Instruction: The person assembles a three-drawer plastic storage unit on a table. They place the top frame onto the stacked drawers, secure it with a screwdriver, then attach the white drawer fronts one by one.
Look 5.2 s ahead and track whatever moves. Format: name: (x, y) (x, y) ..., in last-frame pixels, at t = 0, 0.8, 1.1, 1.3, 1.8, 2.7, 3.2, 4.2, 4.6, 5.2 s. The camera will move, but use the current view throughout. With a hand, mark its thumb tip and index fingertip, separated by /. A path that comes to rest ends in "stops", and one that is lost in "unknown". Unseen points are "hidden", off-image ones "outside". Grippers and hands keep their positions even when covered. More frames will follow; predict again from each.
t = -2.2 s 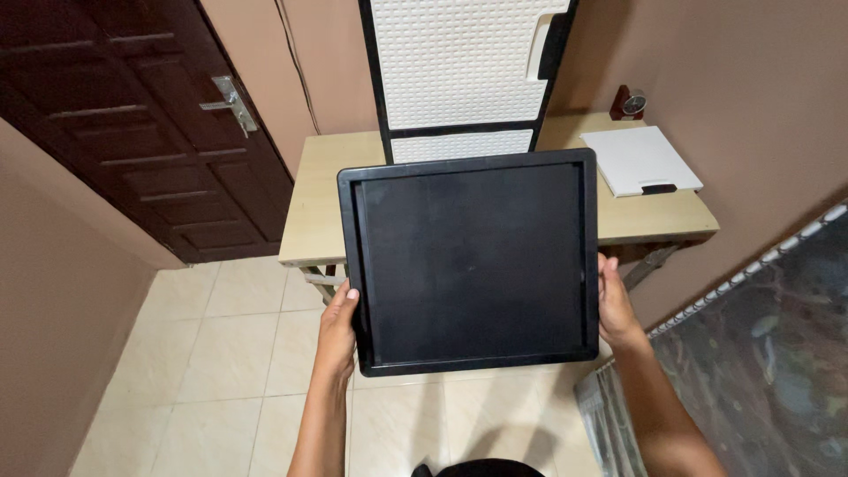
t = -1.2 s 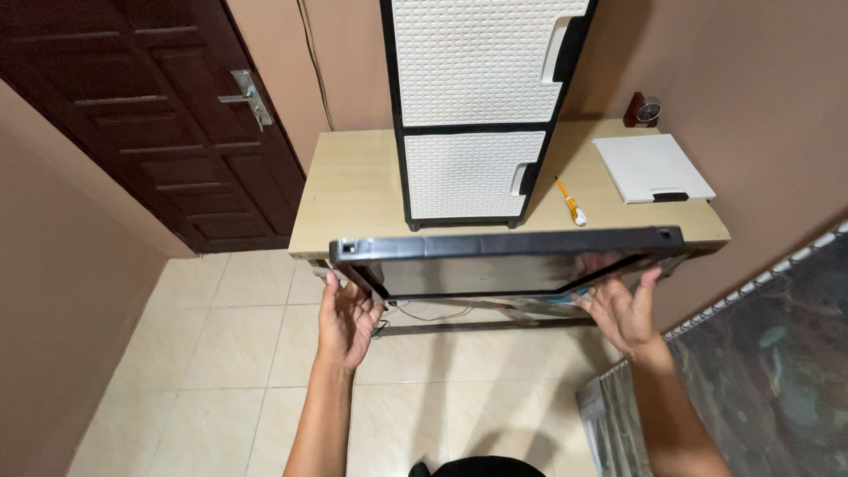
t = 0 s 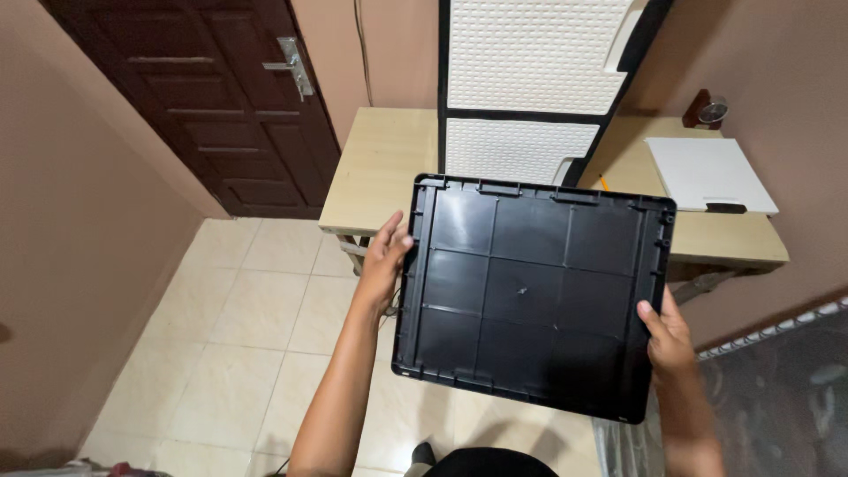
black plastic top panel: (527, 291) (520, 300) (515, 295) (516, 283) (560, 232) (592, 207) (580, 209) (509, 194) (513, 202) (551, 221)
left hand: (409, 239)/(400, 213) (422, 196)/(416, 189) (395, 184)/(400, 179) (395, 200)/(403, 207) (482, 306)/(420, 275) (524, 356)/(485, 275) (534, 364)/(474, 277) (460, 351)/(409, 262) (460, 359)/(408, 269) (499, 370)/(430, 274)
right hand: (640, 302)/(645, 268) (636, 313)/(646, 277) (630, 313)/(643, 278) (628, 305)/(646, 270) (667, 307)/(683, 276) (662, 317)/(666, 302) (647, 317)/(659, 300) (658, 299)/(644, 281) (659, 304)/(649, 284) (686, 311)/(698, 275)

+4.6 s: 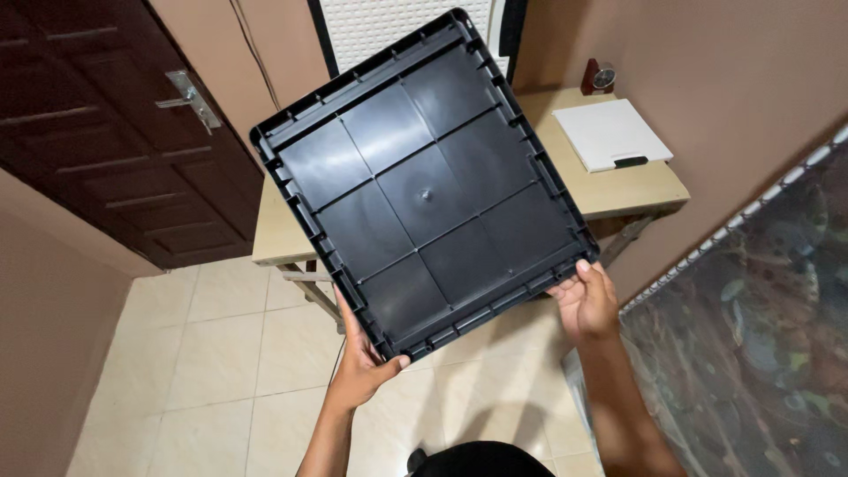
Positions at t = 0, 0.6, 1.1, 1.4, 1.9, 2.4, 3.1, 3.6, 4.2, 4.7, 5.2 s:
black plastic top panel: (427, 195) (465, 206) (462, 247) (434, 285) (445, 279) (437, 275) (494, 212) (518, 26) outside outside outside
left hand: (407, 359)/(338, 283) (449, 359)/(363, 283) (410, 269)/(396, 241) (428, 280)/(407, 248) (360, 326)/(367, 277) (350, 329)/(360, 292) (443, 376)/(362, 281) (440, 256)/(333, 146) outside outside outside
right hand: (581, 261)/(568, 245) (599, 262)/(603, 227) (540, 327)/(547, 303) (499, 383)/(491, 344) (558, 308)/(576, 275) (540, 317)/(541, 289) (599, 278)/(597, 249) (649, 146)/(652, 92) outside outside outside

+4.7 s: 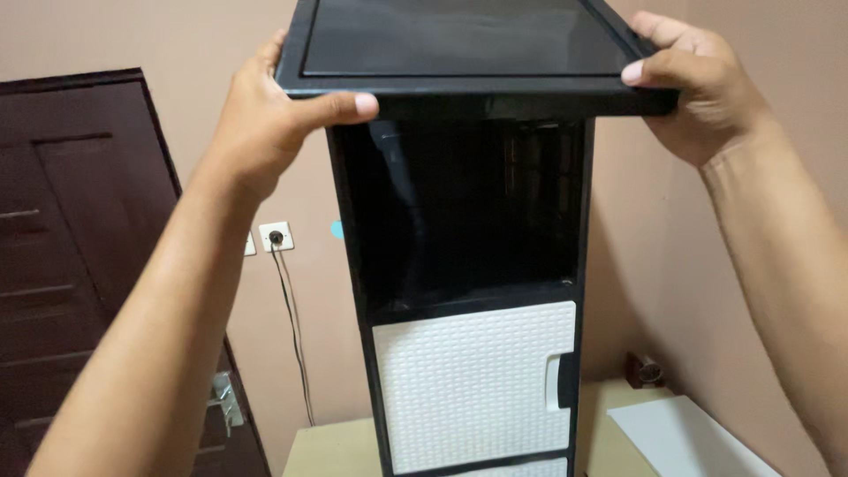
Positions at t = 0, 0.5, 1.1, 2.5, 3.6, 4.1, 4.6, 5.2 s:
black plastic top panel: (470, 50) outside (467, 10) (453, 42) (454, 51) (453, 50) (454, 47) (459, 43)
left hand: (370, 107)/(333, 32) (366, 12)/(358, 22) outside/(359, 3) (368, 14)/(358, 42) (347, 8)/(337, 44) (353, 12)/(339, 45) (375, 21)/(357, 34) (372, 26)/(348, 47)
right hand: (639, 73)/(605, 26) outside/(620, 14) outside outside/(551, 39) outside/(554, 46) (562, 31)/(557, 47) (570, 1)/(548, 48) (572, 41)/(554, 18)

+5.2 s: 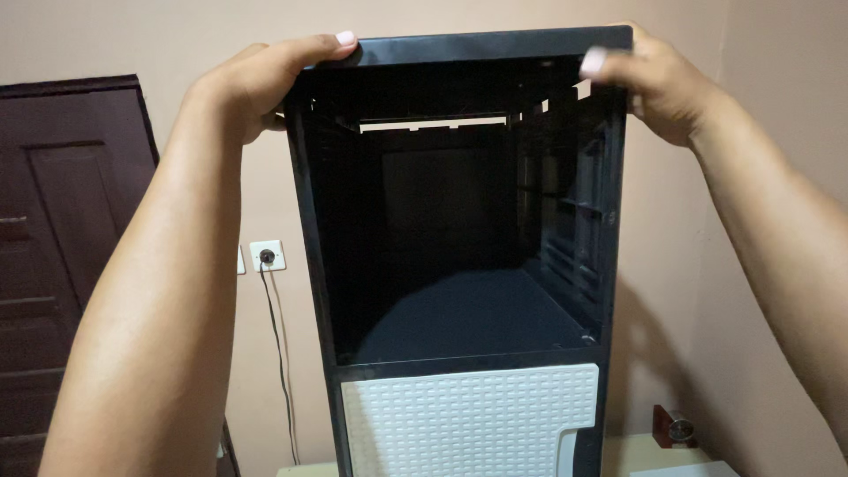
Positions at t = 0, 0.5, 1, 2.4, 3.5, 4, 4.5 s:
left hand: (345, 46)/(324, 67) (345, 55)/(336, 78) (359, 56)/(329, 88) (353, 62)/(329, 76) (318, 107)/(304, 53) (317, 109)/(302, 55) (318, 113)/(259, 47)
right hand: (592, 68)/(570, 39) (592, 92)/(591, 50) (591, 91)/(606, 35) (605, 97)/(605, 49) (613, 85)/(620, 48) (614, 90)/(621, 43) (611, 83)/(615, 45)

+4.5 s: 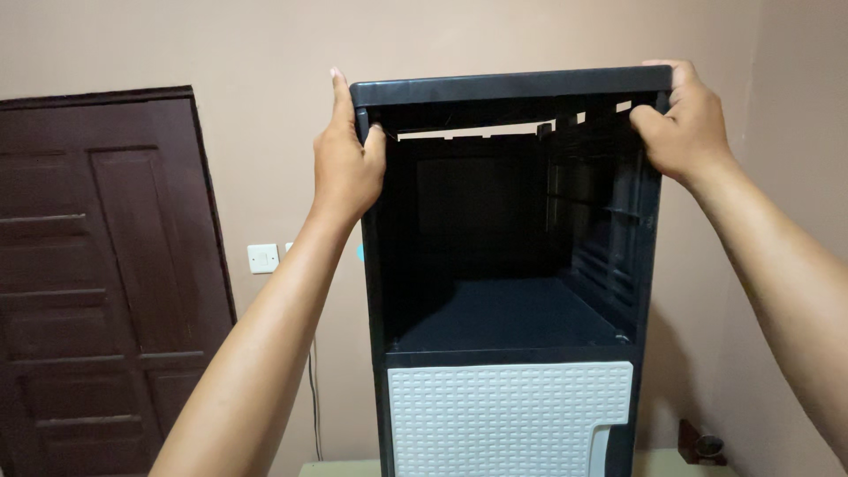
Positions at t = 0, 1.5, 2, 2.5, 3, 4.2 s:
black and white plastic storage unit: (510, 311) (510, 356) (505, 370) (477, 373) (485, 375) (573, 309)
left hand: (374, 129)/(327, 71) (448, 436)/(369, 400) (447, 424)/(364, 391) (380, 388)/(317, 354) (387, 390)/(343, 375) (555, 130)/(518, 40)
right hand: (643, 108)/(647, 74) (600, 397)/(604, 372) (583, 423)/(599, 391) outside/(570, 419) outside/(532, 451) (602, 153)/(618, 137)

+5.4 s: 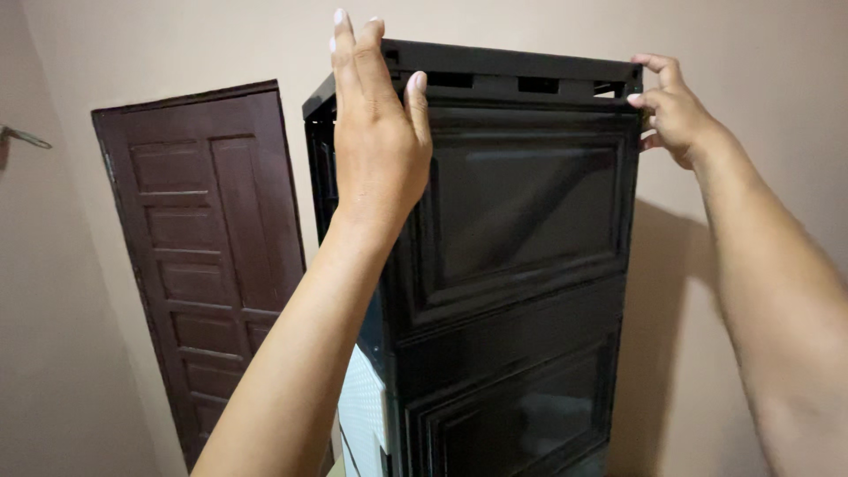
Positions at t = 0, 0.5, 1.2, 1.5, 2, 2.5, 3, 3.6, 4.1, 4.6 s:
black plastic top panel: (484, 66) (497, 67) (488, 79) (489, 85) (494, 86) (492, 79) (466, 90) (465, 81) stops
black and white plastic storage unit: (484, 285) (482, 283) (439, 293) (426, 301) (416, 301) (439, 287) stops
left hand: (416, 75)/(369, 28) (384, 80)/(342, 37) (349, 95)/(334, 62) (342, 94)/(337, 66) (341, 99)/(332, 67) (407, 104)/(394, 44) (598, 111)/(605, 54) (623, 83)/(604, 58) (642, 84)/(618, 69) (637, 79)/(617, 65)
right hand: (636, 100)/(639, 59) (652, 100)/(659, 57) (673, 96)/(684, 56) (677, 100)/(691, 58) (681, 95)/(688, 61) (670, 92)/(682, 54) (654, 108)/(664, 66) (656, 99)/(664, 61) (666, 87)/(666, 66) (665, 88)/(666, 60)

